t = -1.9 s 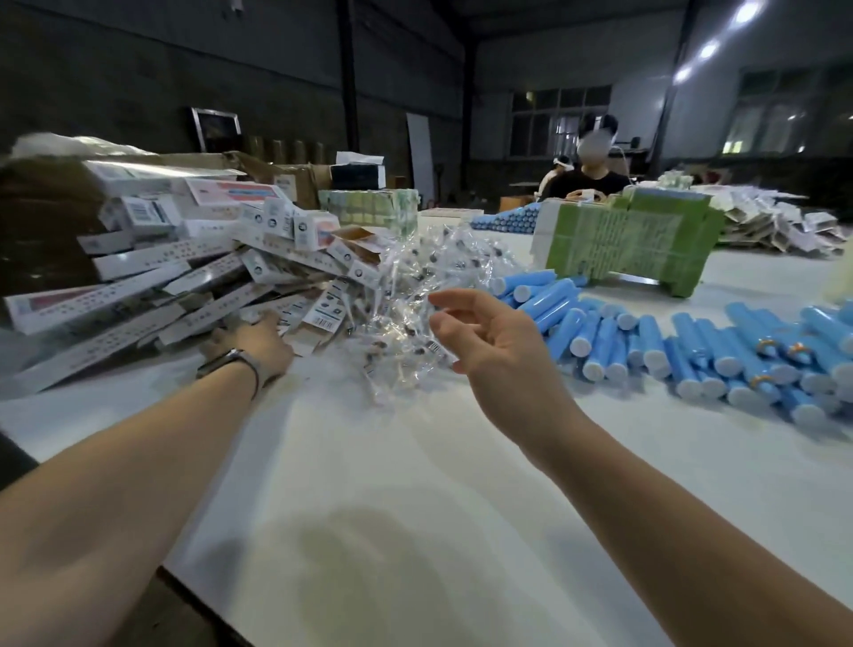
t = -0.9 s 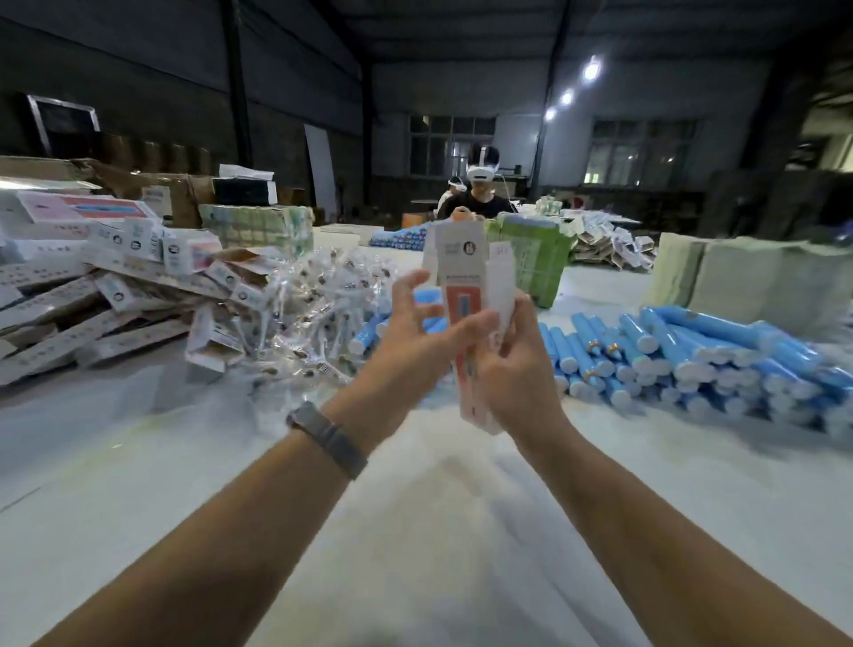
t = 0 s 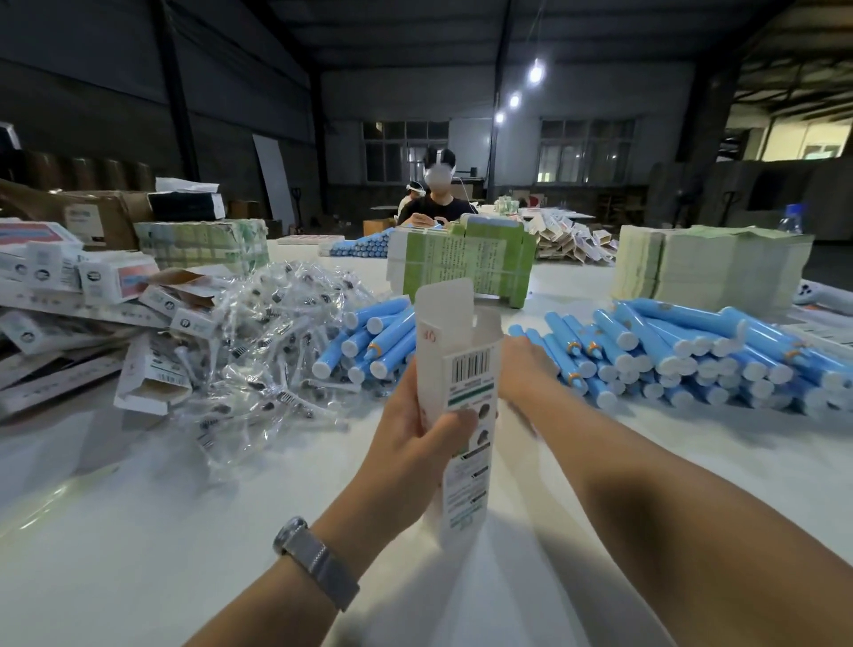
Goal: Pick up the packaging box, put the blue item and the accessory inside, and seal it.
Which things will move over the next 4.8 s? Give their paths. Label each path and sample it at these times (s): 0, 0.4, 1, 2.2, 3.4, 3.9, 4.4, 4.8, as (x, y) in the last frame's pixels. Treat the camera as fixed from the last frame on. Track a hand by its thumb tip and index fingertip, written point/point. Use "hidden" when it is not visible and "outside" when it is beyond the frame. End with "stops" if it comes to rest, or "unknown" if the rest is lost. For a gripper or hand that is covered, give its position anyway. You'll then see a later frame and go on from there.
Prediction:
white toothbrush packaging box: (460, 420) (436, 419) (446, 423) (321, 387) (443, 424) (429, 425) (444, 432) (479, 462)
blue electric toothbrush handle: hidden (521, 311) (508, 248) hidden hidden hidden hidden hidden
left hand: (466, 422)/(472, 368) (448, 404)/(455, 351) (469, 417)/(471, 362) (332, 358)/(330, 339) (455, 417)/(444, 379) (445, 415)/(447, 367) (404, 355)/(422, 320) (425, 365)/(451, 338)
right hand: (494, 358)/(493, 360) (492, 328)/(507, 316) (470, 272)/(478, 242) (310, 421)/(312, 402) (450, 311)/(480, 257) (414, 341)/(427, 347) (453, 381)/(455, 308) (486, 393)/(511, 339)

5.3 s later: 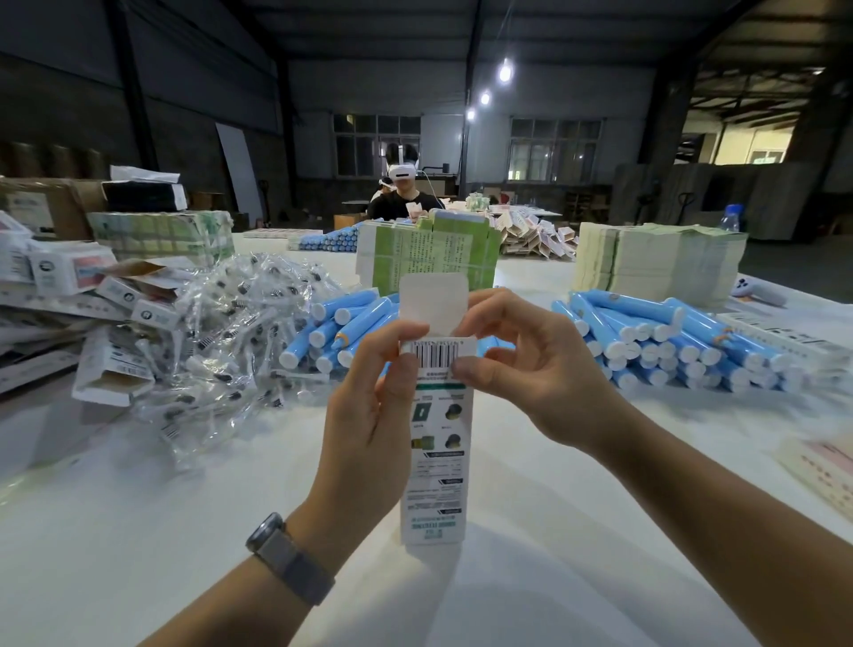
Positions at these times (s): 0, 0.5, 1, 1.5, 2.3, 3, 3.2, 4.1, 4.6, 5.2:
white toothbrush packaging box: (436, 427) (441, 430) (475, 435) (456, 439) (432, 443) (435, 449) (431, 456) (654, 463) outside outside
left hand: (409, 352)/(430, 332) (404, 348)/(411, 302) (424, 360)/(438, 335) (418, 351)/(424, 318) (436, 367)/(414, 297) (423, 363)/(436, 329) (412, 359)/(426, 341) (457, 420)/(467, 361) (440, 413)/(455, 388) (407, 400)/(431, 393)
right hand: (452, 362)/(461, 348) (443, 357)/(432, 322) (441, 353)/(436, 343) (430, 354)/(436, 351) (446, 325)/(467, 341) (463, 337)/(452, 346) (450, 351)/(430, 349) (515, 391)/(534, 331) (763, 445)/(763, 432) (459, 356)/(462, 366)

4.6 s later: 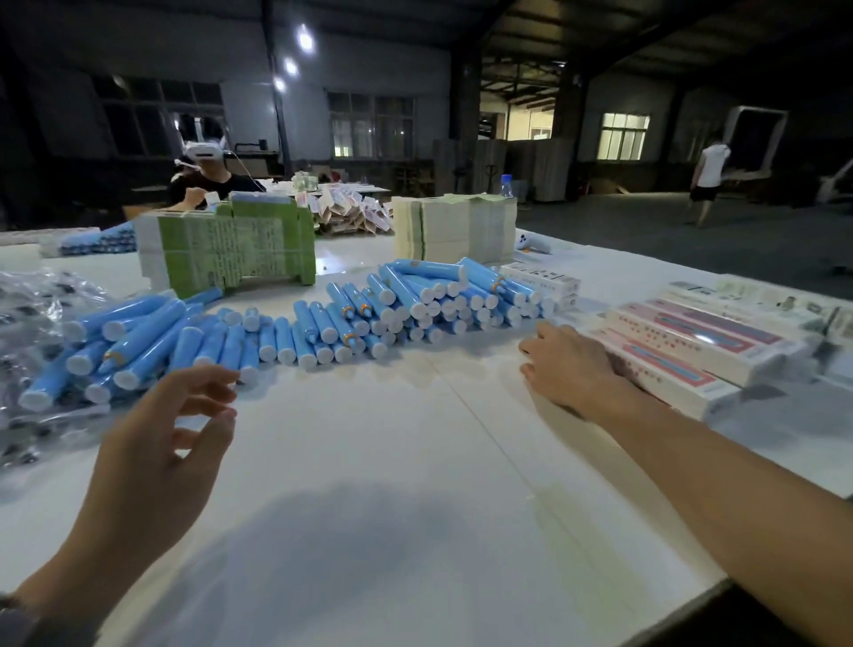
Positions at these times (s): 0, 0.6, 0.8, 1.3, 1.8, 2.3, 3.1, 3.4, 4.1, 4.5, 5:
white toothbrush packaging box: (586, 374) (547, 386) hidden hidden hidden hidden hidden hidden hidden hidden hidden
white toothbrush packaging box: outside outside outside outside outside (68, 374) outside outside outside outside outside
blue electric toothbrush handle: hidden hidden hidden hidden hidden hidden (178, 381) (151, 284) hidden hidden hidden
left hand: (235, 410)/(236, 381) (194, 407)/(215, 393) (99, 383)/(109, 386) outside outside (165, 406)/(123, 331) (8, 417)/(81, 384) (55, 419)/(83, 400) (63, 412)/(85, 408) (18, 425)/(53, 416) outside
right hand: (523, 361)/(525, 352) (243, 347)/(254, 357) (60, 367)/(52, 368) outside outside outside/(69, 292) (169, 418)/(139, 399) (125, 251)/(140, 249) outside (0, 289)/outside outside

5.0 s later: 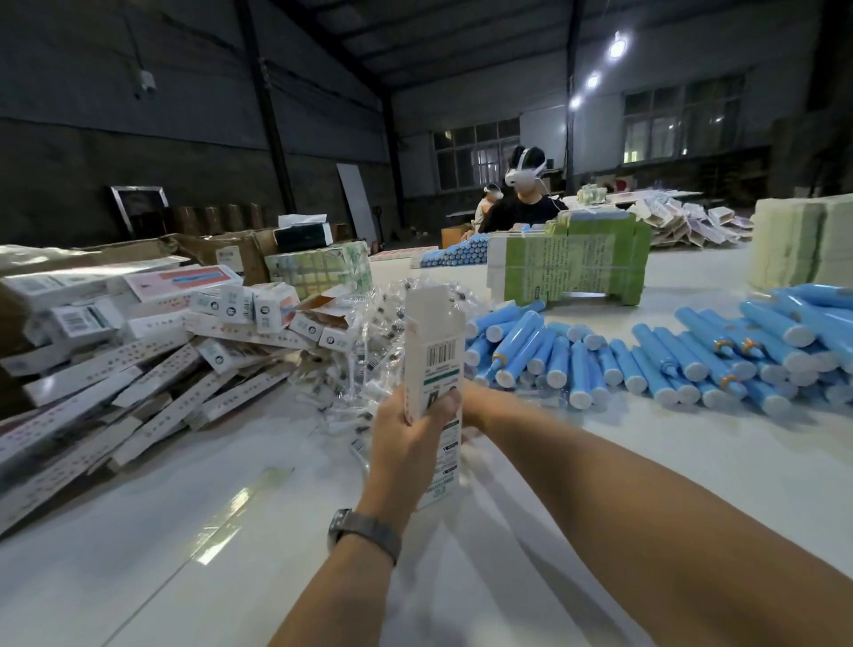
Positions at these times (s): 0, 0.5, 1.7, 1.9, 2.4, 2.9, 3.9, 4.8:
white toothbrush packaging box: (435, 400) (485, 411) (534, 417) (529, 418) (551, 436) (574, 452) (586, 475) (599, 479)
brush head in clear wrapper: hidden (526, 277) (558, 339) (538, 351) hidden hidden hidden hidden
left hand: (458, 393)/(454, 378) (508, 415)/(508, 405) (541, 438)/(546, 412) (534, 431)/(548, 402) (546, 410)/(532, 393) (546, 399)/(504, 325) (568, 416)/(532, 351) (583, 422)/(538, 348)
right hand: (423, 392)/(425, 396) (551, 249)/(537, 263) (558, 307)/(581, 301) (526, 360)/(529, 359) (518, 359)/(513, 360) (525, 355)/(529, 326) (530, 374)/(524, 352) (533, 363)/(543, 364)

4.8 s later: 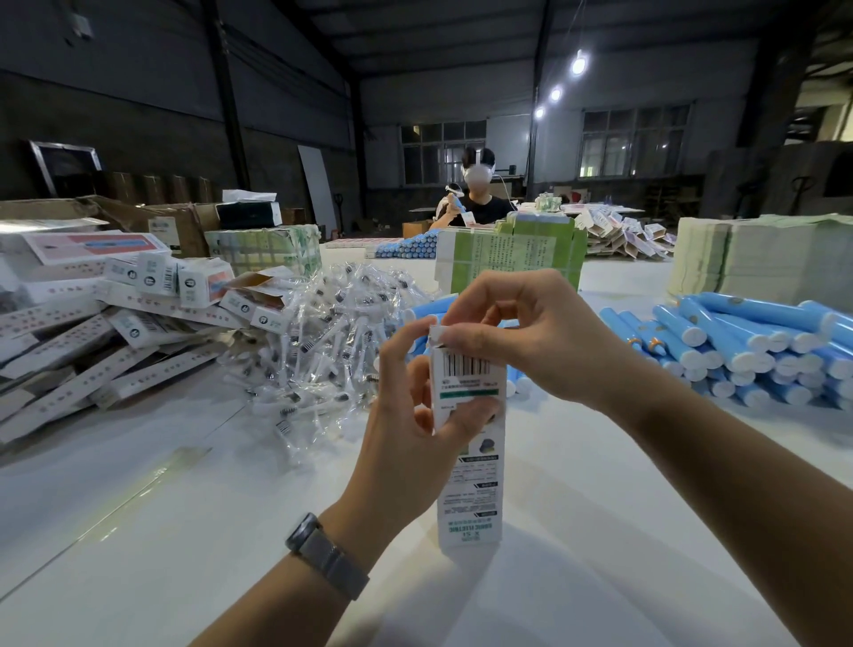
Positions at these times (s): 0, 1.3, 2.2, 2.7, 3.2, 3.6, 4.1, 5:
white toothbrush packaging box: (469, 438) (468, 443) (515, 420) outside outside hidden hidden hidden
white toothbrush packaging box: hidden hidden hidden hidden hidden (38, 396) (18, 367) (107, 350)
left hand: (488, 398)/(446, 325) (475, 392)/(452, 353) (473, 400)/(439, 323) unknown
right hand: (442, 340)/(451, 341) (462, 357)/(475, 348) (465, 360)/(453, 294) outside (723, 393)/(718, 387) (362, 327)/(355, 330) (295, 376)/(281, 352) (295, 390)/(278, 365)

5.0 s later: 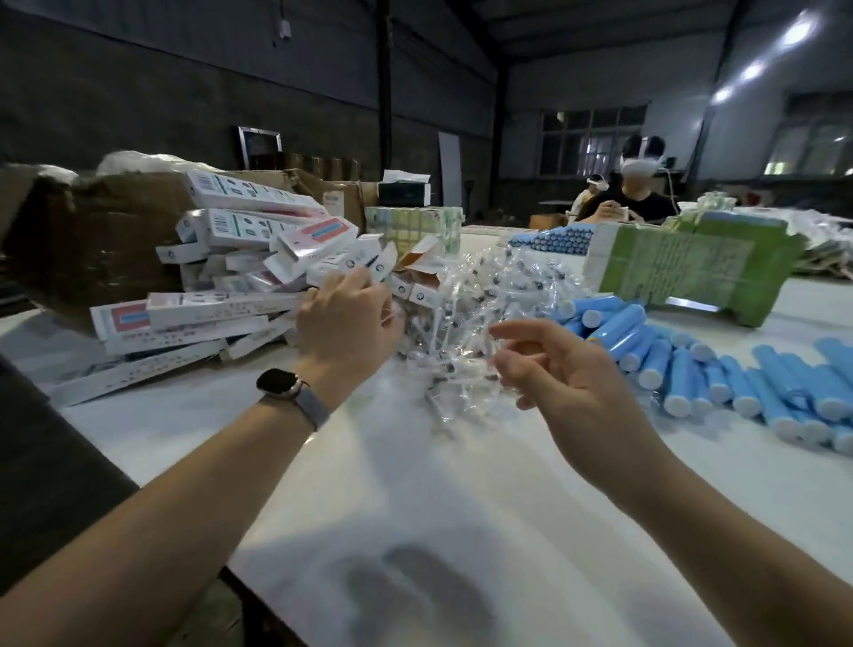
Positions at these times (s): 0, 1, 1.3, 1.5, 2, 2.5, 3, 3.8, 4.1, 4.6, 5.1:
white toothbrush packaging box: (349, 293) outside outside outside (779, 372) (815, 356) (832, 362) outside outside (757, 373) (529, 343)
blue electric toothbrush handle: hidden hidden hidden hidden hidden hidden (683, 385) (760, 235) (745, 252) hidden hidden
left hand: (387, 317)/(377, 317) (733, 332)/(694, 299) (720, 360)/(673, 314) (710, 379)/(669, 312) (661, 374)/(628, 340) (681, 385)/(649, 342) (681, 385)/(657, 348) (682, 390)/(658, 340) (700, 395)/(683, 348) (637, 371)/(625, 322) (517, 324)/(488, 297)
right hand: (498, 359)/(481, 332) (671, 387)/(654, 320) (673, 380)/(640, 340) (690, 380)/(646, 352) (664, 387)/(657, 368) (654, 400)/(664, 395) (673, 403)/(706, 363) (718, 246)/(771, 182) (693, 281)/(751, 187) (677, 300)/(681, 271) (541, 389)/(532, 369)

